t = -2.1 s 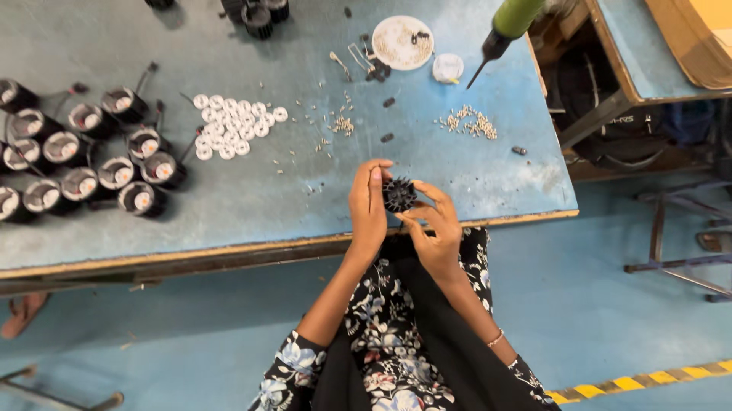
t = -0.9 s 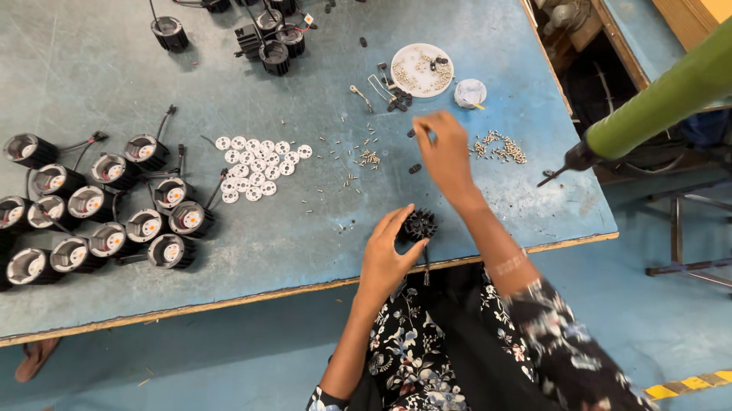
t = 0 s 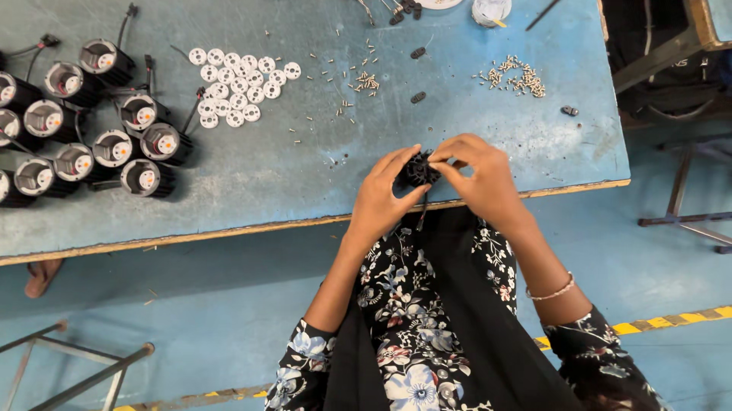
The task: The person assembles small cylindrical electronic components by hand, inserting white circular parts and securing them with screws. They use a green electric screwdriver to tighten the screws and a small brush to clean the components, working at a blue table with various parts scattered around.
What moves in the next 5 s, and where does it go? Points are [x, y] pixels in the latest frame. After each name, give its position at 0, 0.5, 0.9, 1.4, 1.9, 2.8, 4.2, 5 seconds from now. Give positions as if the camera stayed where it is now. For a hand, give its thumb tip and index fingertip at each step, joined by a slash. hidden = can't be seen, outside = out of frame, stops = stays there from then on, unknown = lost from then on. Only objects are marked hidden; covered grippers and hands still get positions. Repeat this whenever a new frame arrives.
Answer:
black finned cylindrical lamp housing: [417, 170] [413, 171] [416, 170] [418, 160] [418, 159] [419, 157] stops
green electric screwdriver: [544, 13] [544, 13] [544, 13] [544, 13] [544, 13] [544, 13] [709, 7] [577, 22]
small silver screw: hidden hidden hidden hidden hidden [486, 100] [573, 108] [480, 132]
left hand: [428, 188]/[417, 145] [428, 186]/[420, 154] [418, 167]/[420, 158] [420, 162]/[415, 155] [422, 161]/[416, 154] stops
right hand: [434, 166]/[434, 158] [433, 176]/[427, 166] [433, 179]/[426, 169] [491, 68]/[491, 62] [489, 73]/[487, 68] [487, 102]/[487, 98] [580, 113]/[588, 104] outside

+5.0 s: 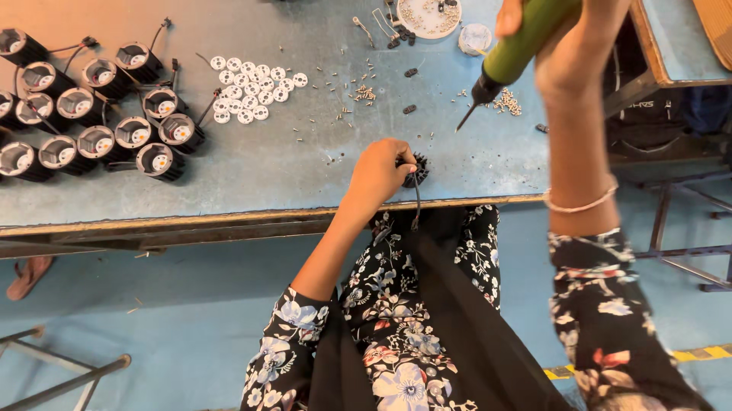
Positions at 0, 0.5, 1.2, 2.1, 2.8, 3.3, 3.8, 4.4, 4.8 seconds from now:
green electric screwdriver: [524, 37] [521, 63] [508, 55] [510, 69] [650, 76] [715, 100] outside [708, 79] [696, 78]
small silver screw: [457, 129] [419, 162] hidden hidden hidden hidden hidden hidden hidden
small silver screw: hidden hidden hidden hidden [434, 142] [443, 158] [454, 179] [460, 174] [457, 173]
left hand: [413, 169]/[409, 163] [412, 169]/[408, 166] [413, 169]/[411, 165] [418, 172]/[416, 166] [427, 139]/[424, 133] [434, 135]/[432, 132] [448, 174]/[445, 149] [442, 178]/[436, 149] [443, 179]/[435, 149]
right hand: outside [552, 55]/[510, 49] [500, 73]/[477, 60] [492, 74]/[468, 66] [683, 36]/[596, 39] [677, 108]/[618, 94] outside/[644, 81] outside/[632, 79] outside/[624, 80]

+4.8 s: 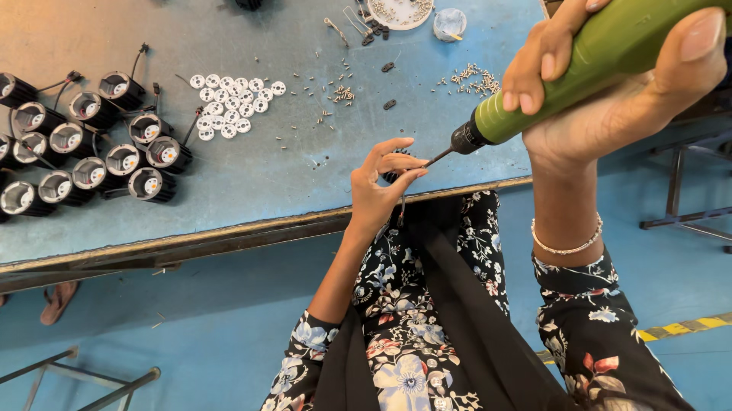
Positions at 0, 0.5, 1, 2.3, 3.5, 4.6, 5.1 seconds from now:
green electric screwdriver: [589, 57] [525, 58] [462, 59] [437, 63] [460, 66] [453, 66] [459, 62]
small silver screw: [426, 166] [403, 155] hidden hidden hidden hidden hidden
left hand: [421, 170]/[409, 141] [403, 158]/[388, 125] [376, 180]/[388, 135] [403, 185]/[386, 138] [403, 185]/[383, 144] [403, 186]/[378, 141] [402, 185]/[377, 145]
right hand: [724, 59]/[574, 50] [603, 42]/[499, 53] [468, 55]/[439, 41] [431, 64]/[412, 63] [468, 46]/[442, 67] [480, 63]/[429, 73] [488, 54]/[433, 66]

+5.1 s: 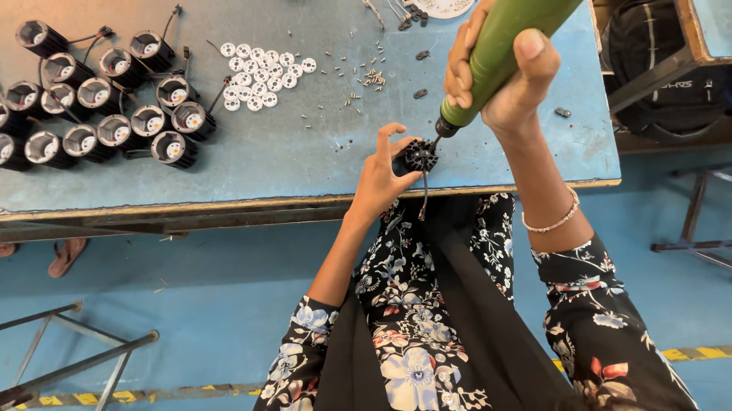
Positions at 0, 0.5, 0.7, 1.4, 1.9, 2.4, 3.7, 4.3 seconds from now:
black finned cylindrical lamp housing: [419, 156] [419, 157] [418, 156] [417, 157] [421, 155] [420, 153] [110, 214] [49, 187]
green electric screwdriver: [503, 48] [501, 47] [499, 47] [496, 59] [491, 53] [498, 43] [592, 94] [592, 94]
left hand: [422, 174]/[402, 130] [424, 174]/[402, 133] [423, 174]/[402, 132] [422, 174]/[401, 135] [427, 172]/[404, 133] [426, 170]/[404, 130] [73, 233]/[129, 203] [11, 165]/[28, 204]
right hand: [541, 38]/[476, 50] [541, 34]/[475, 47] [501, 46]/[476, 56] [516, 44]/[484, 55] [506, 40]/[474, 53] [461, 42]/[496, 17] [490, 140]/[499, 139] [457, 149]/[470, 140]

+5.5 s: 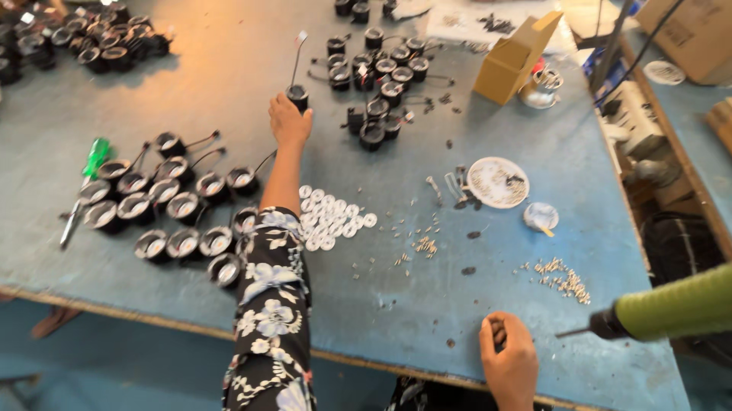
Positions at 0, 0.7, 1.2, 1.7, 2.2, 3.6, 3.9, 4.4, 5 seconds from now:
black finned cylindrical lamp housing: [297, 99] [313, 102] [435, 333] [451, 397] outside outside outside outside outside
left hand: [311, 109]/[281, 94] [323, 103]/[311, 107] [419, 356]/[434, 303] [430, 385]/[459, 360] outside/[510, 383] outside/[520, 384] outside/[528, 397] outside/[538, 401] outside/[540, 408]
right hand: [486, 321]/[491, 321] [482, 309]/[487, 309] [465, 383]/[479, 360] outside outside outside outside outside outside

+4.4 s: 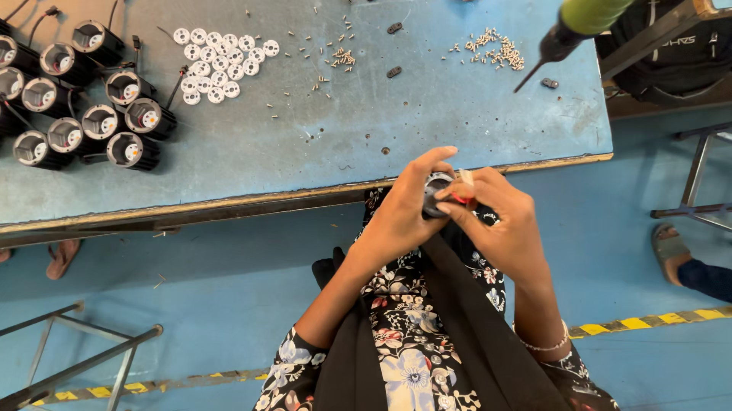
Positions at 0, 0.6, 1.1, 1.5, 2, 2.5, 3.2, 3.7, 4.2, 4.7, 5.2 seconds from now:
black finned cylindrical lamp housing: [441, 195] [439, 195] [435, 193] [435, 189] [433, 190] [419, 118] [410, 118] [418, 121] stops
left hand: [450, 211]/[449, 152] [451, 212]/[449, 156] [448, 208]/[444, 149] [445, 203]/[446, 146] [446, 204]/[441, 144] [440, 141]/[421, 66] [414, 106]/[386, 74] [415, 118]/[421, 95] stops
right hand: [444, 206]/[446, 190] [453, 209]/[454, 198] [452, 209]/[448, 190] [445, 204]/[453, 182] [457, 193]/[455, 180] [431, 101]/[426, 92] [421, 104]/[421, 89] [439, 107]/[436, 102] [436, 183]/[425, 159] [392, 233]/[379, 216] [422, 226]/[410, 205]

